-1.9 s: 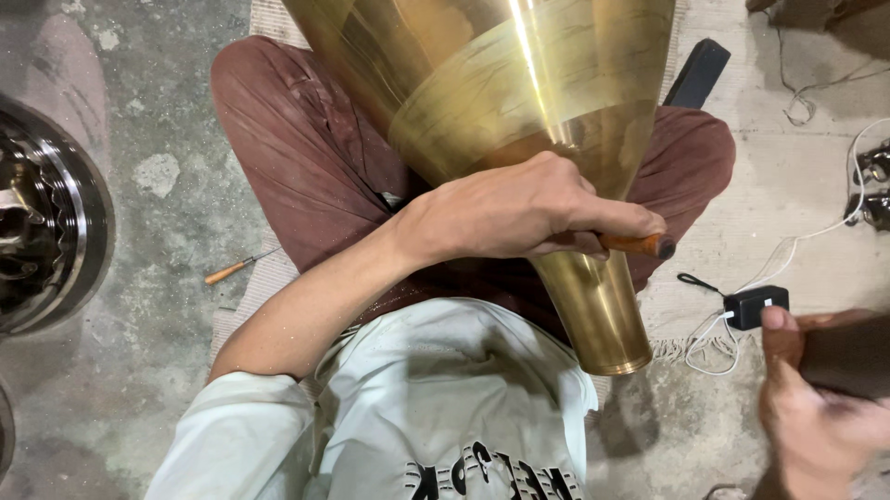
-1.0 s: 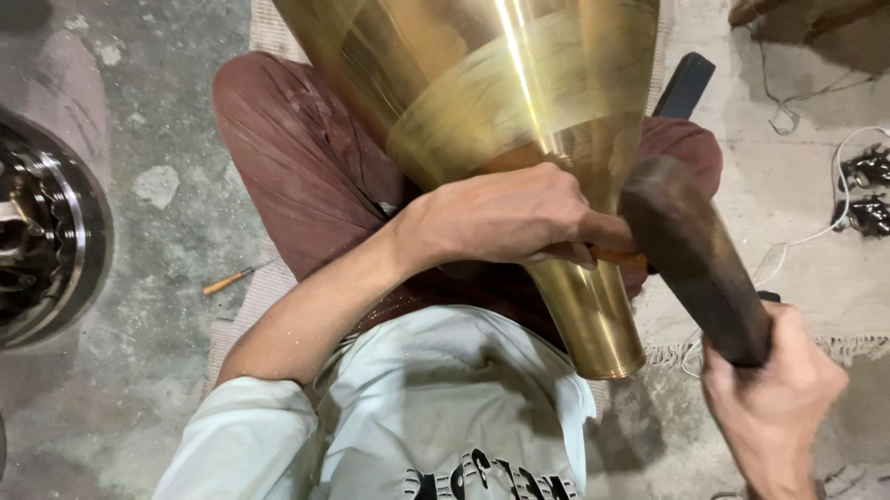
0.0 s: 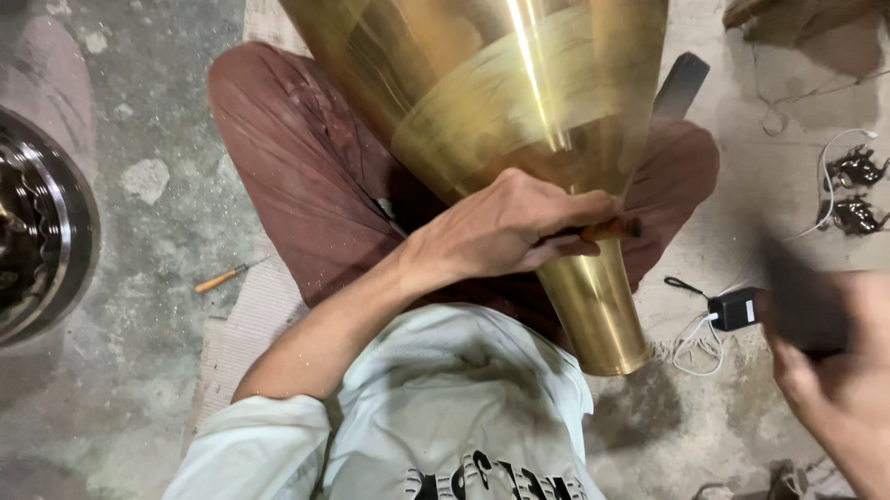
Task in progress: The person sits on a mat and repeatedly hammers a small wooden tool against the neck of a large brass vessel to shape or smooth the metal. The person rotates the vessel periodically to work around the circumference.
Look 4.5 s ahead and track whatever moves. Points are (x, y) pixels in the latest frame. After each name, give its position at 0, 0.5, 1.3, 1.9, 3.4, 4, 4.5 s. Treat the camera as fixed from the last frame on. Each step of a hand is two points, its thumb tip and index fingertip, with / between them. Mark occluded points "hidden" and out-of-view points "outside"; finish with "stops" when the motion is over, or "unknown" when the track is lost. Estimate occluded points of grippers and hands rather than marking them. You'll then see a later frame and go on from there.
small chisel with orange wooden handle: (605, 231) (598, 232) (602, 260) (592, 243) hidden (589, 269) (360, 13)
dark wooden mallet stick: (800, 292) (865, 339) (805, 341) (760, 298) (666, 286) (827, 378) (817, 292)
left hand: (594, 251)/(629, 221) (580, 249)/(623, 215) (578, 269)/(627, 252) (573, 255)/(617, 233) (566, 260)/(591, 252) (564, 267)/(604, 264) (396, 21)/(385, 13)
right hand: (780, 321)/(801, 316) (784, 328)/(799, 336) (742, 327)/(765, 324) (771, 348)/(803, 344) (740, 342)/(759, 343) (731, 336)/(759, 346) (723, 307)/(745, 313)

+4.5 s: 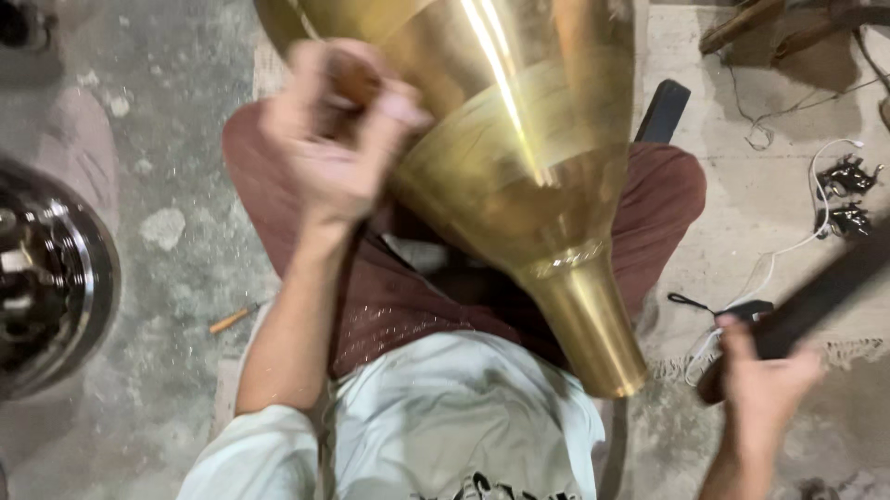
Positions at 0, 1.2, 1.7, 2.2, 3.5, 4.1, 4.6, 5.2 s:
large brass vessel: (494, 111) (454, 25) (452, 31) (461, 26) (511, 54) stops
small chisel with orange wooden handle: (355, 83) hidden hidden hidden (641, 151) (661, 211) (664, 214) (667, 217)
dark wooden mallet stick: (814, 303) hidden hidden hidden hidden (680, 319) (776, 301) (735, 285)
left hand: (386, 87)/(377, 82) outside outside outside (650, 193)/(658, 151) (643, 237)/(676, 177) (645, 239)/(679, 181) (649, 239)/(691, 189)
right hand: (724, 322)/(747, 327) (647, 16)/outside (574, 144)/(543, 137) (655, 37)/(615, 24) (599, 343)/(598, 330) (655, 350)/(645, 349) (692, 331)/(698, 335) (699, 329)/(735, 309)

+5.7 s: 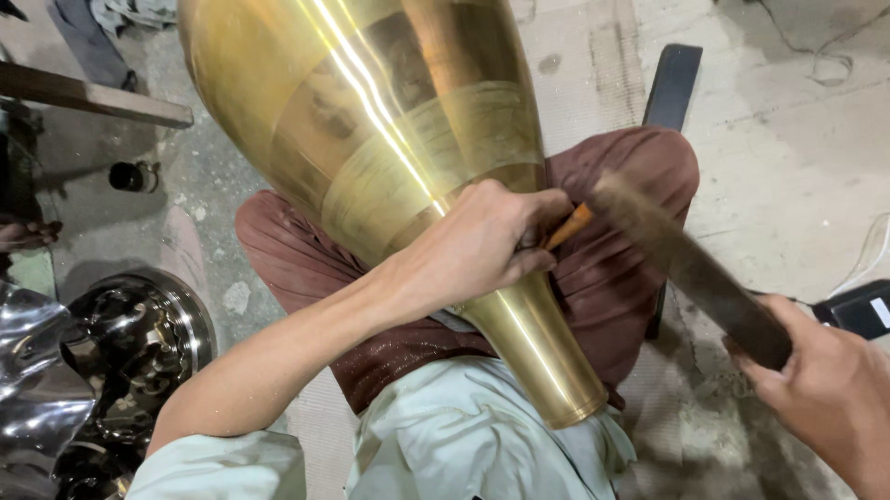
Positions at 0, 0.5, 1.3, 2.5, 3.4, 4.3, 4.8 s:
small chisel with orange wooden handle: (567, 228) (568, 232) (579, 271) (562, 241) (570, 274) (557, 253) (547, 244)
dark wooden mallet stick: (691, 271) (834, 272) (786, 368) (816, 270) (773, 356) (806, 311) (796, 285)
left hand: (550, 260)/(570, 200) (558, 262)/(586, 202) (549, 291)/(597, 257) (552, 267)/(575, 219) (544, 296)/(585, 256) (541, 281)/(567, 230) (534, 271)/(536, 234)
right hand: (746, 358)/(760, 325) (742, 336)/(770, 330) (697, 370)/(726, 368) (713, 340)/(740, 316) (683, 341)/(716, 333) (723, 326)/(759, 312) (715, 316)/(740, 304)

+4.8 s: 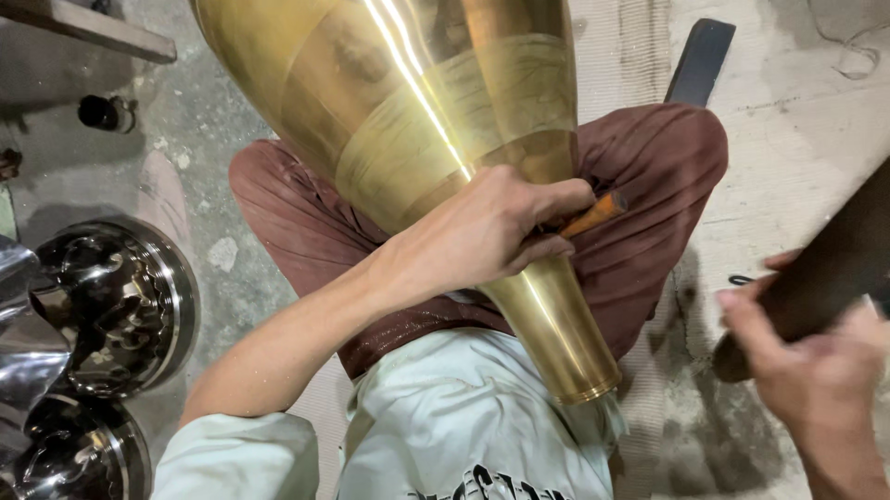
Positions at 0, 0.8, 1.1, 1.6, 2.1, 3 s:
small chisel with orange wooden handle: (588, 218) (587, 259) (587, 243) (577, 265) (574, 240) (581, 230)
dark wooden mallet stick: (820, 278) (814, 298) (810, 360) (684, 274) (804, 344) (767, 246)
left hand: (569, 246)/(578, 207) (557, 271)/(601, 241) (571, 264)/(601, 226) (573, 280)/(607, 255) (558, 263)/(577, 223) (566, 261)/(589, 206)
right hand: (733, 303)/(759, 293) (712, 308)/(743, 301) (736, 326)/(773, 328) (707, 324)/(744, 318) (711, 336)/(733, 338) (794, 306)/(810, 298)

